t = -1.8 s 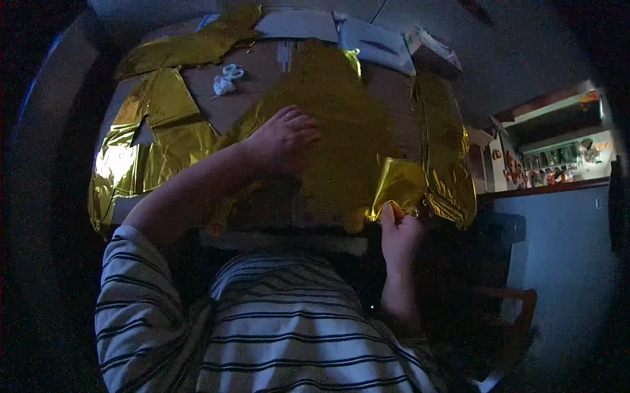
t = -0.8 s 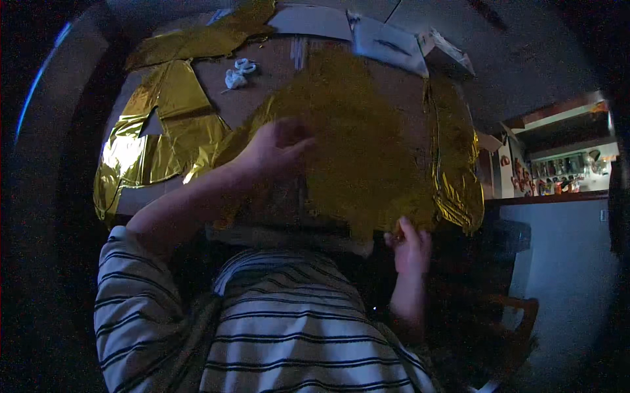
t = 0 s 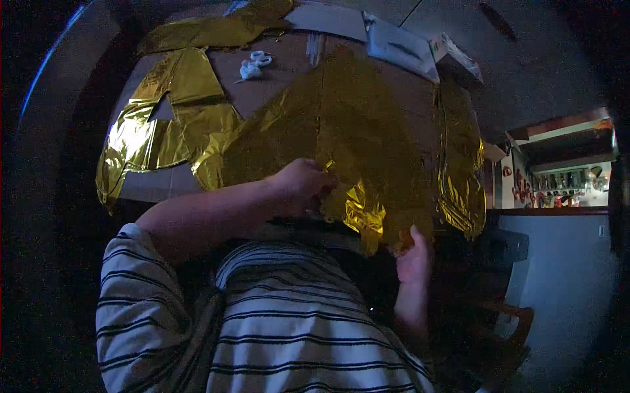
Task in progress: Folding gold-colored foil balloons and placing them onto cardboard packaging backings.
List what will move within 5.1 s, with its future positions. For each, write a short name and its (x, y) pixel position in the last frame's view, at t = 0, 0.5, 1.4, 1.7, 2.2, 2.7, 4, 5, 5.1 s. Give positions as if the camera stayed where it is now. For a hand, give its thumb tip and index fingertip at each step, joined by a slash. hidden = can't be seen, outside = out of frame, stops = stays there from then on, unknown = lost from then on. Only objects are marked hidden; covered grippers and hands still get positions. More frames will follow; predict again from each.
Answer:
gold foil balloon: (345, 142) (345, 141) (344, 137) (344, 138) (343, 138) (350, 138) (340, 122) (345, 128) (347, 130)
left hand: (322, 202)/(327, 188) (332, 195)/(329, 189) (327, 180)/(320, 181) (321, 196)/(322, 180) (321, 185)/(320, 178) (331, 108)/(332, 117) (340, 48)/(332, 36) (328, 149)/(336, 127) (330, 154)/(340, 130)
right hand: (415, 225)/(413, 222) (412, 226)/(407, 229) (412, 223)/(407, 227) (415, 220)/(410, 221) (412, 220)/(408, 222) (408, 228)/(410, 222) (404, 194)/(408, 191) (402, 189)/(407, 189) (400, 190)/(404, 192)

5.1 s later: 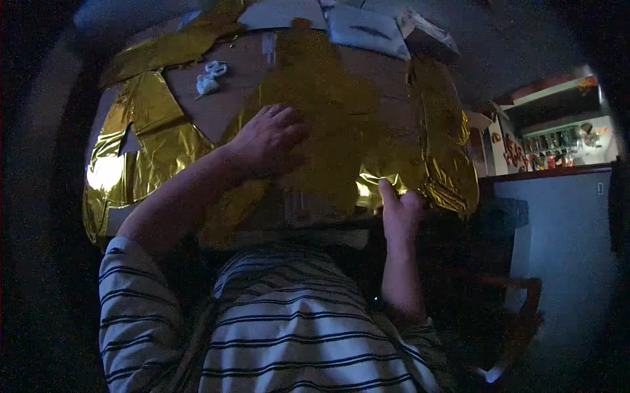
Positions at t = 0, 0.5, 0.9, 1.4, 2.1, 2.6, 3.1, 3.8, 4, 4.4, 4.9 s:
left hand: (301, 156)/(307, 130) (296, 158)/(303, 131) (286, 155)/(298, 127) (278, 156)/(303, 126) (297, 139)/(314, 121) (332, 153)/(347, 138) (334, 154)/(346, 137) (325, 138)/(333, 117) (321, 137)/(326, 123) (320, 140)/(335, 125) (321, 140)/(341, 124)
right hand: (381, 181)/(387, 182) (389, 180)/(391, 184) (321, 187)/(329, 171) (364, 169)/(363, 147) (345, 179)/(345, 149) (344, 186)/(346, 160) (353, 219)/(347, 192) (354, 218)/(348, 191) (355, 206)/(350, 182) (350, 160)/(349, 142) (348, 163)/(347, 141)

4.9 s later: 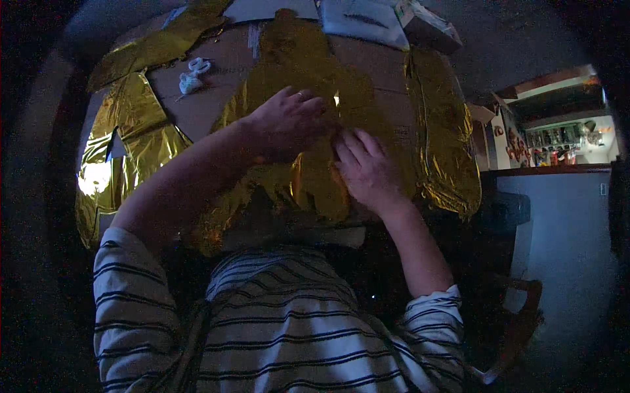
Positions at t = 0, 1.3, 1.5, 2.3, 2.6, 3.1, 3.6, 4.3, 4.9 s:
left hand: (310, 138)/(332, 121) (321, 153)/(336, 128) (318, 157)/(335, 128) (289, 124)/(295, 90) (291, 132)/(295, 94) (291, 129)/(294, 95) (293, 129)/(295, 94) (312, 94)/(323, 81) (314, 102)/(315, 81)
right hand: (340, 163)/(339, 139) (344, 193)/(343, 169) (366, 186)/(366, 174) (357, 82)/(368, 71) (359, 71)/(364, 56) (335, 80)/(328, 69) (336, 97)/(329, 78) (346, 96)/(338, 81) (350, 106)/(339, 95)

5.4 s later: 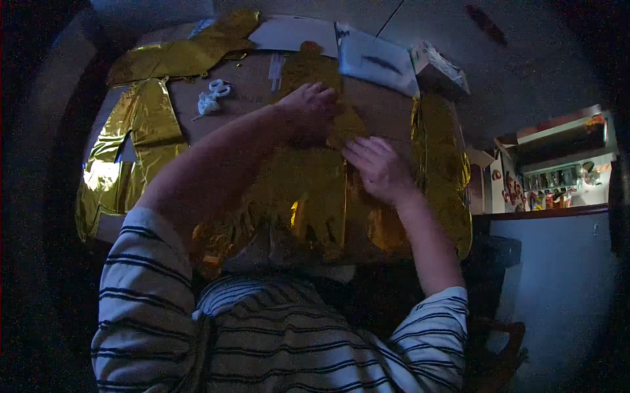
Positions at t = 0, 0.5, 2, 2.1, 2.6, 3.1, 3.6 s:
gold foil balloon: (305, 159) (304, 162) (304, 167) (304, 167) (302, 172) (303, 171) (296, 175)
left hand: (328, 132)/(340, 106) (266, 162)/(274, 136) (275, 181)/(283, 156) (274, 182)/(281, 154) (270, 182)/(280, 153) (261, 179)/(271, 157) (208, 233)/(194, 214)
right hand: (365, 165)/(347, 149) (358, 157)/(349, 146) (345, 162)/(343, 148) (345, 162)/(343, 149) (345, 167)/(343, 153) stops

